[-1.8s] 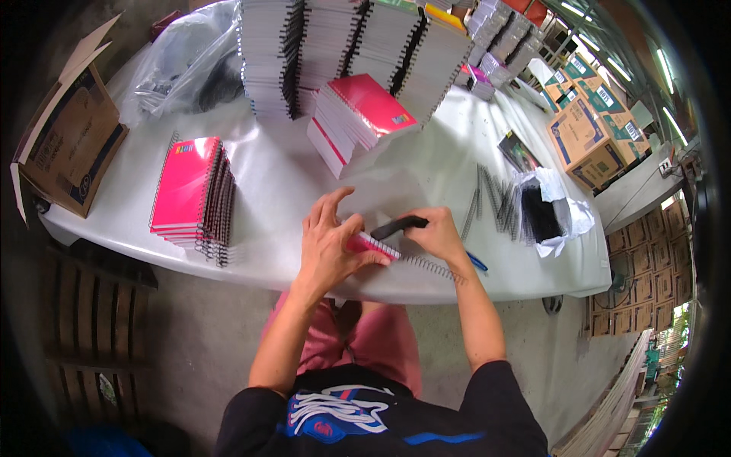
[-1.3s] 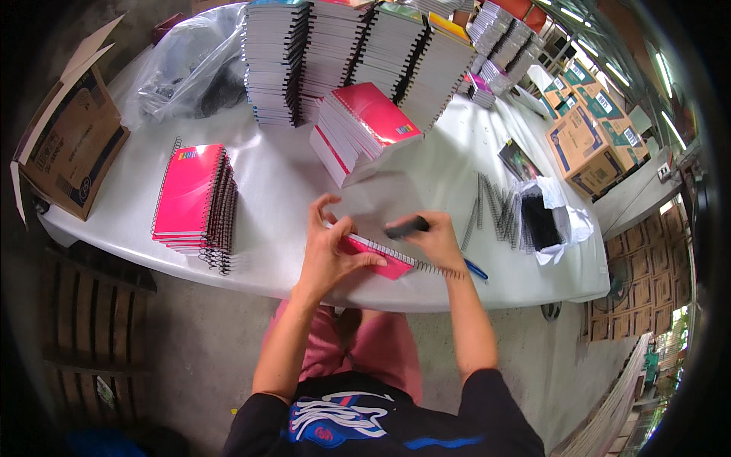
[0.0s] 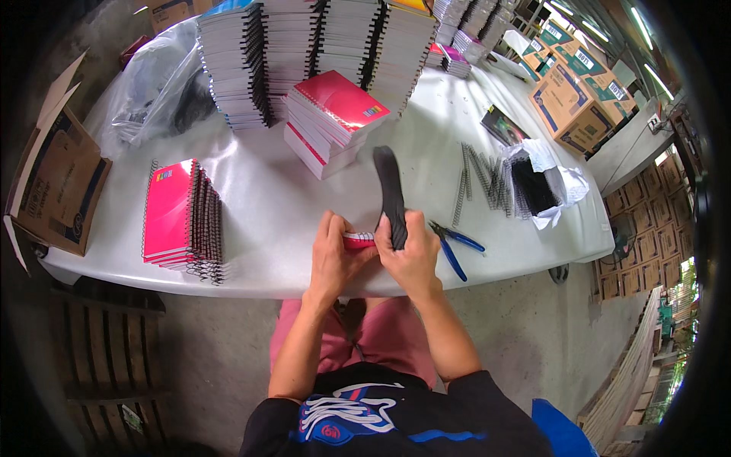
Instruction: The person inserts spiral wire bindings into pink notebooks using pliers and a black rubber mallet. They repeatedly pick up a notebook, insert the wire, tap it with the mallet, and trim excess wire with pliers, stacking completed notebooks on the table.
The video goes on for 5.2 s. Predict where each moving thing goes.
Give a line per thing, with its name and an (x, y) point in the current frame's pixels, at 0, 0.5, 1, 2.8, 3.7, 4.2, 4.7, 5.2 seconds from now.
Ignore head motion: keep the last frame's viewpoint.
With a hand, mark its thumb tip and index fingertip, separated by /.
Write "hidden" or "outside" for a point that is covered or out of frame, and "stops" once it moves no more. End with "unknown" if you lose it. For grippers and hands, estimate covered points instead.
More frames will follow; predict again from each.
black rubber pad: (391, 194) (379, 230) (458, 207) (374, 215) stops
blue-handled pliers: (453, 243) (453, 243) (453, 243) (410, 262) (369, 279) (443, 250) stops
pink notebook: (361, 242) (369, 240) (367, 251) (371, 228) (365, 224) (344, 243) (165, 199) (164, 209)
black spiral wire: (368, 236) (408, 227) (401, 257) (379, 220) (371, 213) (342, 222) (139, 198) (141, 208)
left hand: (372, 247)/(348, 232) (372, 245)/(352, 232) (362, 256)/(346, 231) (354, 239)/(343, 218) (344, 238)/(326, 213) (274, 242)/(270, 229) (140, 254)/(121, 242) (142, 251)/(135, 239)
right hand: (384, 223)/(397, 223) (377, 257)/(384, 261) (440, 231)/(440, 209) (402, 275)/(401, 240) (381, 282)/(371, 256) (385, 253)/(391, 217) (159, 181)/(163, 149) (170, 174)/(178, 134)

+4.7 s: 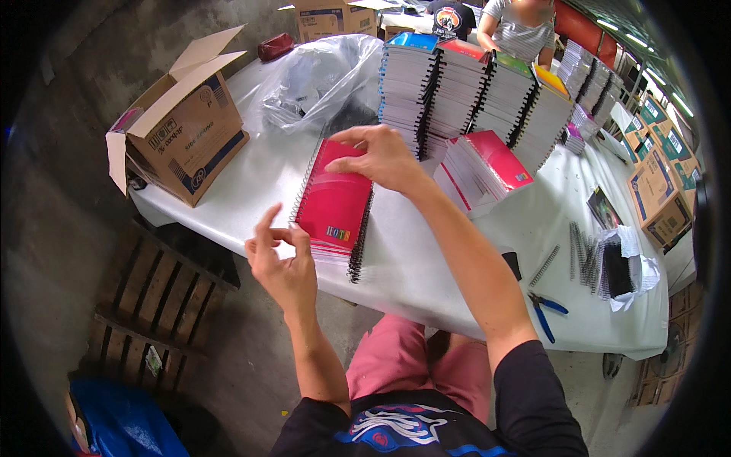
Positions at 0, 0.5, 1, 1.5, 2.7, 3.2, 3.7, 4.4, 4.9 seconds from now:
pink notebook: (499, 160) (499, 160) (498, 160) (524, 152) (451, 286) (439, 269) (442, 277) (453, 282) (470, 280)
black spiral wire: (545, 265) (545, 265) (545, 265) (545, 265) (545, 265) (506, 276) (487, 287) (503, 294) (518, 303)
left hand: (295, 229)/(280, 211) (293, 227)/(285, 214) (482, 192)/(459, 158) (481, 162)/(468, 126) (458, 289)/(465, 272) (481, 284)/(466, 264) (472, 291)/(461, 266) (479, 297)/(472, 265) (490, 292)/(469, 266)
right hand: (332, 174)/(338, 148) (338, 172)/(350, 140) (507, 167)/(514, 169) (530, 161)/(531, 163) (557, 244)/(562, 223) (500, 273)/(496, 264) (492, 285)/(482, 278) (503, 288)/(500, 273) (509, 289)/(508, 265)

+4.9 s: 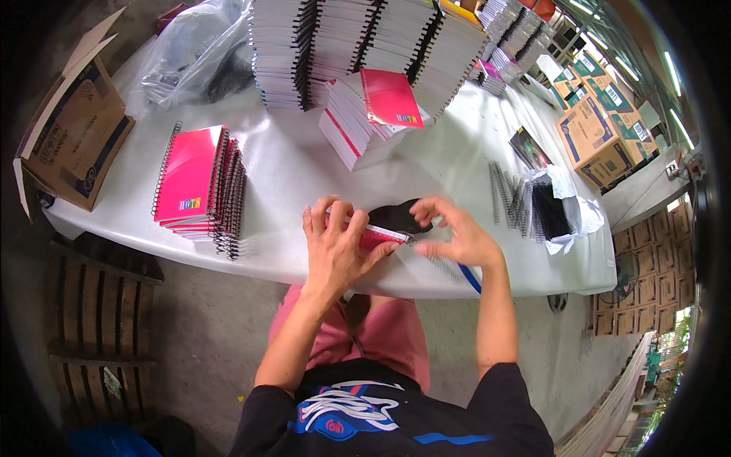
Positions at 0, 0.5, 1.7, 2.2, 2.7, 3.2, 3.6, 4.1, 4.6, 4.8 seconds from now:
black rubber pad: (397, 216) (397, 216) (410, 259) (391, 239) (394, 220) (380, 219) (380, 219) (380, 219) (391, 223) (380, 210)
pink notebook: (368, 236) (371, 236) (359, 250) (362, 246) (373, 240) (370, 237) (362, 236) (368, 237) (368, 252) (372, 250)
black spiral wire: (432, 256) (427, 241) (435, 276) (426, 274) (425, 251) (409, 234) (386, 234) (414, 236) (413, 265) (418, 264)
left hand: (395, 247)/(364, 220) (395, 242)/(365, 221) (385, 261)/(357, 242) (381, 259)/(349, 235) (384, 253)/(356, 224) (386, 246)/(356, 216) (381, 241)/(351, 220) (363, 235)/(347, 219) (381, 263)/(348, 225) (383, 261)/(342, 219)
right hand: (416, 243)/(412, 215) (417, 244)/(410, 231) (414, 244)/(400, 240) (405, 233)/(393, 225) (402, 226)/(393, 219) (394, 223)/(403, 190) (377, 237)/(384, 226) (368, 243)/(378, 234) (396, 236)/(384, 211) (409, 221)/(402, 203)

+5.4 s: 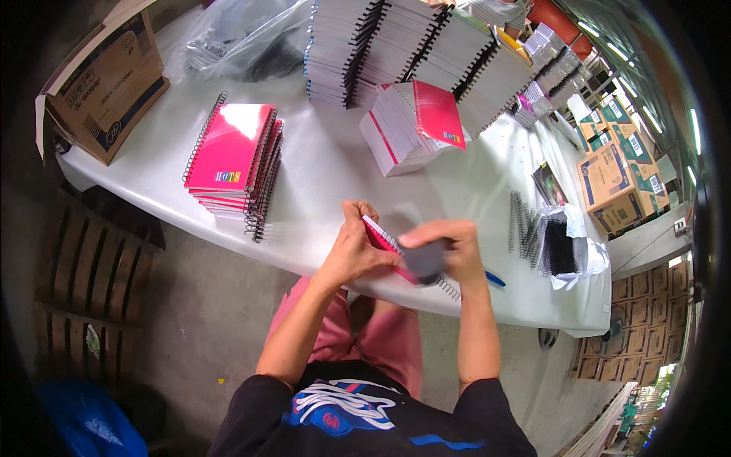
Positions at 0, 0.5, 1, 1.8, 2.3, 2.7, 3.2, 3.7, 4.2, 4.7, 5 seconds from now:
black rubber pad: (424, 259) (413, 222) stops
blue-handled pliers: (493, 278) (493, 278) (486, 285) (413, 262) (414, 266) (405, 292) (499, 274) stops
pink notebook: (387, 247) (400, 249) (414, 236) (391, 223) (387, 228) (373, 208) (384, 220) (160, 180) (235, 144) stops
black spiral wire: (431, 274) (409, 240) (424, 234) (405, 215) (401, 221) (397, 205) (391, 196) (188, 148) (204, 133) stops
left hand: (408, 261)/(365, 211) (391, 235)/(362, 212) (399, 240)/(337, 198) (372, 236)/(301, 193) (373, 239)/(313, 206) (366, 234)/(344, 229) (333, 221)/(306, 182) (170, 167)/(114, 122) (191, 163)/(195, 146) (190, 176)/(188, 149) (171, 238)/(145, 207)
right hand: (424, 238)/(416, 224) (446, 235)/(452, 203) (467, 289)/(475, 262) (394, 269)/(401, 238) (400, 273)/(403, 242) (415, 274)/(384, 272) (464, 256)/(480, 235) (229, 145)/(219, 14) (251, 121)/(269, 90) (260, 101)/(278, 82) (451, 115)/(473, 106)

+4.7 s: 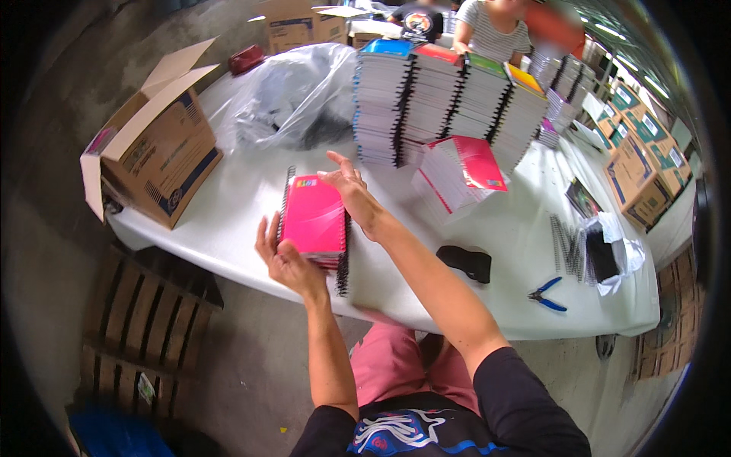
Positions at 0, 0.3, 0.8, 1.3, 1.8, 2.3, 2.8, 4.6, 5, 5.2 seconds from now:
black rubber pad: (465, 263) (465, 263) (465, 263) (465, 263) (465, 263) (465, 263) (465, 263) (502, 239) (488, 285) (485, 279)
pink notebook: (480, 163) (482, 164) (487, 159) (504, 153) (512, 153) (450, 294) (436, 289) (450, 298) stops
black spiral wire: hidden hidden hidden hidden hidden (552, 231) (517, 272) (503, 312) (501, 321) (507, 306)
left hand: (282, 243)/(268, 218) (286, 298)/(253, 272) (461, 167)/(438, 141) (456, 151)/(449, 124) (473, 126)/(463, 120) (438, 287)/(460, 280) (471, 303)/(455, 283) (472, 306)/(442, 288) stops
right hand: (329, 173)/(337, 152) (489, 162)/(504, 148) (487, 169)/(496, 166) (505, 166)/(513, 167) (512, 165)/(517, 163) (543, 236)/(557, 223) (521, 278)/(515, 258) (499, 256)/(495, 243) (493, 291)/(486, 288) (492, 283)/(485, 275)

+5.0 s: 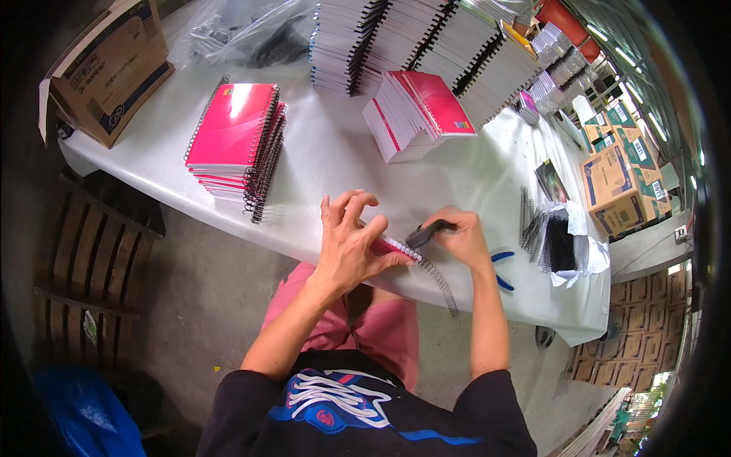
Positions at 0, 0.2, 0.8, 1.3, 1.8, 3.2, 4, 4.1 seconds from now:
black rubber pad: (426, 233) (424, 225) (401, 214) (401, 203) (430, 200) stops
blue-handled pliers: (500, 271) (500, 271) (500, 271) (500, 271) (503, 263) (381, 285) (465, 254) (465, 254)
pink notebook: (386, 248) (389, 242) (384, 231) (387, 238) (391, 212) (357, 196) (222, 89) (230, 107)
black spiral wire: (439, 280) (448, 264) (426, 251) (401, 244) (397, 207) (382, 193) (184, 80) (193, 100)
left hand: (408, 261)/(376, 232) (410, 257)/(377, 227) (402, 239)/(353, 189) (394, 241)/(350, 196) (373, 217)/(335, 174) (354, 219)/(341, 212) (180, 123)/(159, 118) (191, 126)/(174, 116)
right hand: (434, 244)/(426, 238) (435, 234)/(427, 224) (410, 219)/(403, 206) (406, 216)/(399, 199) (489, 265)/(505, 247) (395, 279)/(371, 259) (261, 63)/(264, 36) (258, 79)/(259, 63)

